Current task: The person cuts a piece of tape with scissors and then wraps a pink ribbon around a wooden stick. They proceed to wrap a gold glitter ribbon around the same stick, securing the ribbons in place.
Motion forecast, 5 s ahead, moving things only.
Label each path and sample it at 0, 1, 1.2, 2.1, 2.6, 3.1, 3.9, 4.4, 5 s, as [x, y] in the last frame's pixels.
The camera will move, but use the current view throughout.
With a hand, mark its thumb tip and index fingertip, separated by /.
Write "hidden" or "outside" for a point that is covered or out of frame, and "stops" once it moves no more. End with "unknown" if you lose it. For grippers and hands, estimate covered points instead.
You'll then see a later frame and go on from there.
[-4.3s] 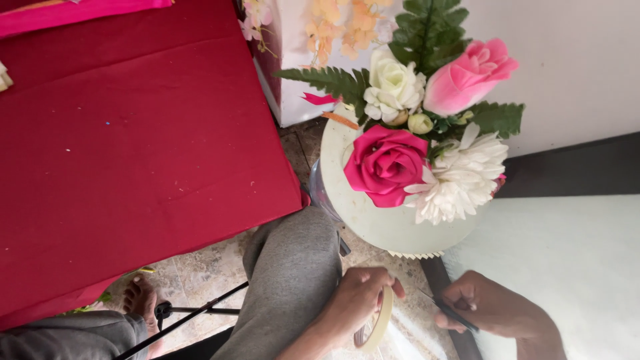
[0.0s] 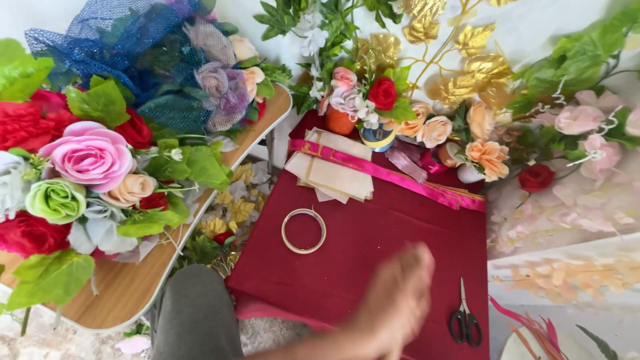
wooden stick: hidden [304, 251] [304, 252] [308, 260] [342, 282] [355, 286] [358, 300] [359, 305] [360, 304]
pink satin ribbon: hidden [356, 165] [355, 164] [426, 157] [428, 317] [396, 289] [396, 297] stops
left hand: [415, 262]/[416, 282] [321, 192]/[325, 215] [322, 192]/[326, 215] [329, 199]/[335, 220] [364, 229]/[374, 257] [379, 240]/[377, 274] [383, 247]/[382, 286] [387, 254]/[380, 294] [396, 266]/[387, 292]
right hand: [407, 338]/[405, 342] [350, 166]/[354, 164] [350, 164]/[352, 163] [433, 135]/[442, 138] [446, 336]/[438, 323] [393, 275]/[392, 271] [396, 278]/[392, 273] stops

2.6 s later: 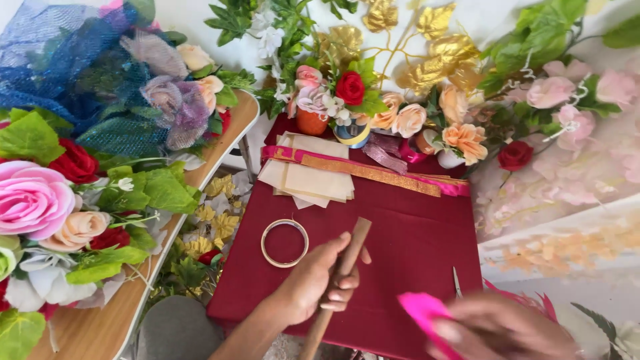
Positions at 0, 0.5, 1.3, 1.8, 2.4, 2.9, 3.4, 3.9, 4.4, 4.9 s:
wooden stick: [333, 295] [348, 297] [352, 311] [354, 316] [355, 315] [356, 316] [342, 317] [328, 303] [329, 308] [334, 316]
pink satin ribbon: [428, 318] [392, 292] [393, 301] [393, 301] [391, 302] [390, 302] [378, 304] [362, 300] [362, 305] [370, 309]
left hand: [350, 234]/[364, 263] [367, 244]/[370, 280] [373, 250]/[377, 292] [378, 257]/[376, 300] [389, 269]/[382, 297] [390, 271]/[378, 301] [376, 269]/[368, 296] [355, 263]/[331, 298] [358, 266]/[340, 305] [367, 276]/[348, 312]
right hand: [449, 336]/[440, 322] [386, 278]/[386, 273] [390, 281]/[386, 275] [389, 274]/[389, 281] [390, 276]/[391, 276] [391, 280]/[390, 258] [413, 300]/[413, 281] outside outside outside

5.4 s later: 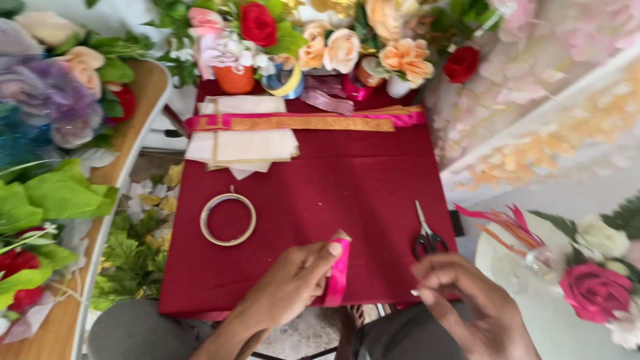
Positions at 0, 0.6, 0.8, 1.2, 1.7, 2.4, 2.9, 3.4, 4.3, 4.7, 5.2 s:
wooden stick: [294, 302] [293, 285] [291, 286] [293, 287] [292, 288] [292, 289] [298, 289] [300, 289] [293, 288] [293, 286] [280, 289]
pink satin ribbon: [338, 275] [327, 270] [326, 270] [326, 271] [326, 271] [326, 272] [328, 273] [329, 272] [323, 270] [322, 269] [318, 265]
small piece of tape: [415, 292] [335, 231] [333, 232] [335, 234] [336, 235] [337, 237] [331, 230] [331, 228] [322, 224] [320, 223] [316, 221]
left hand: [340, 245]/[319, 274] [332, 240]/[325, 273] [332, 238]/[327, 273] [331, 238]/[335, 272] [332, 238]/[323, 277] [333, 240]/[323, 278] [331, 246]/[327, 262] [329, 243]/[324, 259] [322, 238]/[319, 265] [320, 237]/[315, 257] [319, 227]/[298, 264]
right hand: [427, 295]/[426, 296] [334, 232]/[339, 234] [330, 236]/[339, 237] [332, 237]/[343, 238] [335, 238]/[343, 239] [332, 244]/[341, 239] [329, 222]/[329, 236] [325, 217]/[330, 234] [318, 228]/[325, 232] [315, 218]/[319, 230] unknown

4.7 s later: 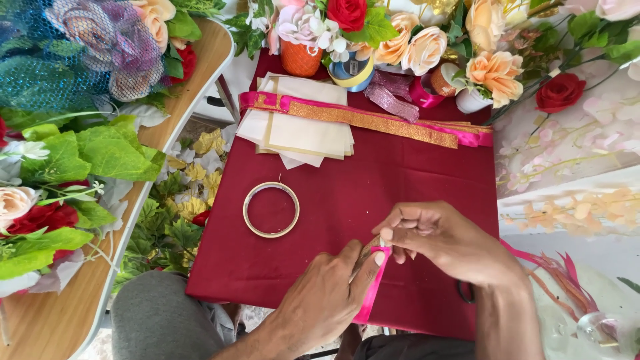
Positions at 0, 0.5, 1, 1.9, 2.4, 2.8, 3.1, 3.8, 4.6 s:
wooden stick: [338, 302] [330, 306] [331, 300] [345, 288] [347, 290] [350, 291] [360, 289] [358, 280] [360, 281]
pink satin ribbon: [372, 290] [376, 290] [373, 283] [388, 279] [391, 281] [392, 284] [410, 280] [401, 273] [403, 277]
left hand: [378, 256]/[363, 273] [382, 247]/[352, 283] [375, 227]/[357, 288] [371, 217]/[358, 276] [369, 220]/[356, 277] [370, 223]/[356, 279] [372, 227]/[384, 286] [375, 223]/[360, 277] [379, 222]/[359, 279]

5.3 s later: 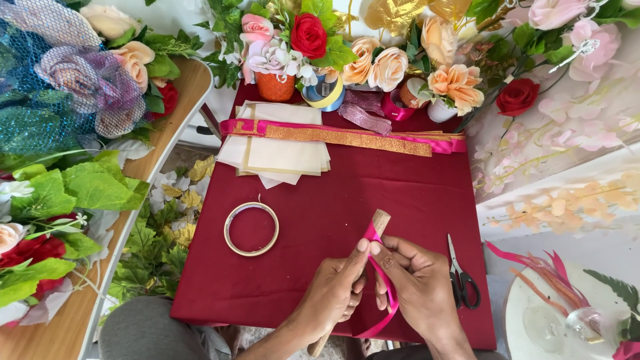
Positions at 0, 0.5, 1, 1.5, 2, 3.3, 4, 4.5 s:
left hand: [365, 243]/[355, 291] [351, 230]/[338, 283] [351, 229]/[340, 285] [355, 237]/[338, 292] [360, 242]/[351, 293] [355, 237]/[338, 291] [358, 240]/[354, 298] [355, 235]/[344, 288]
right hand: [372, 251]/[361, 247] [368, 255]/[367, 271] [368, 254]/[371, 273] [368, 262]/[351, 253] [369, 254]/[362, 252] [368, 261]/[359, 243] [367, 256]/[358, 253] [368, 256]/[369, 275]

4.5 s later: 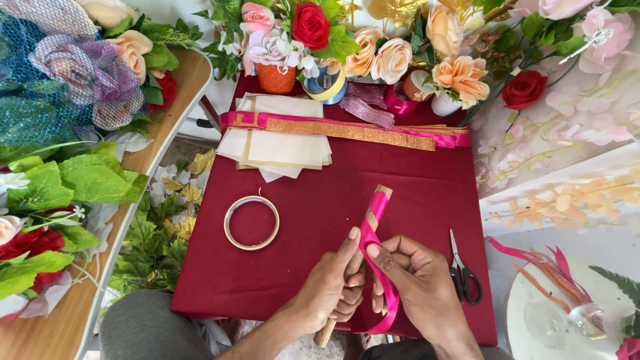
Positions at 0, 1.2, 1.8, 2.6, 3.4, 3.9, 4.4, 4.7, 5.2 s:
wooden stick: [354, 266] [358, 262] [356, 260] [365, 256] [357, 249] [359, 252] [359, 254] [362, 256] [363, 246]
small piece of tape: hidden hidden hidden hidden hidden hidden hidden [410, 185] [400, 177]
left hand: [356, 229]/[345, 282] [360, 237]/[353, 289] [358, 227]/[343, 280] [367, 240]/[356, 291] [356, 227]/[340, 278] [360, 228]/[342, 277] [353, 227]/[342, 283] [364, 230]/[350, 291] [358, 233]/[344, 282]
right hand: [370, 251]/[371, 269] [370, 249]/[363, 247] [372, 251]/[374, 266] [376, 250]/[371, 252] [372, 250]/[368, 263] [373, 250]/[371, 263] [370, 254]/[374, 262] [371, 254]/[364, 255] [369, 250]/[363, 243]

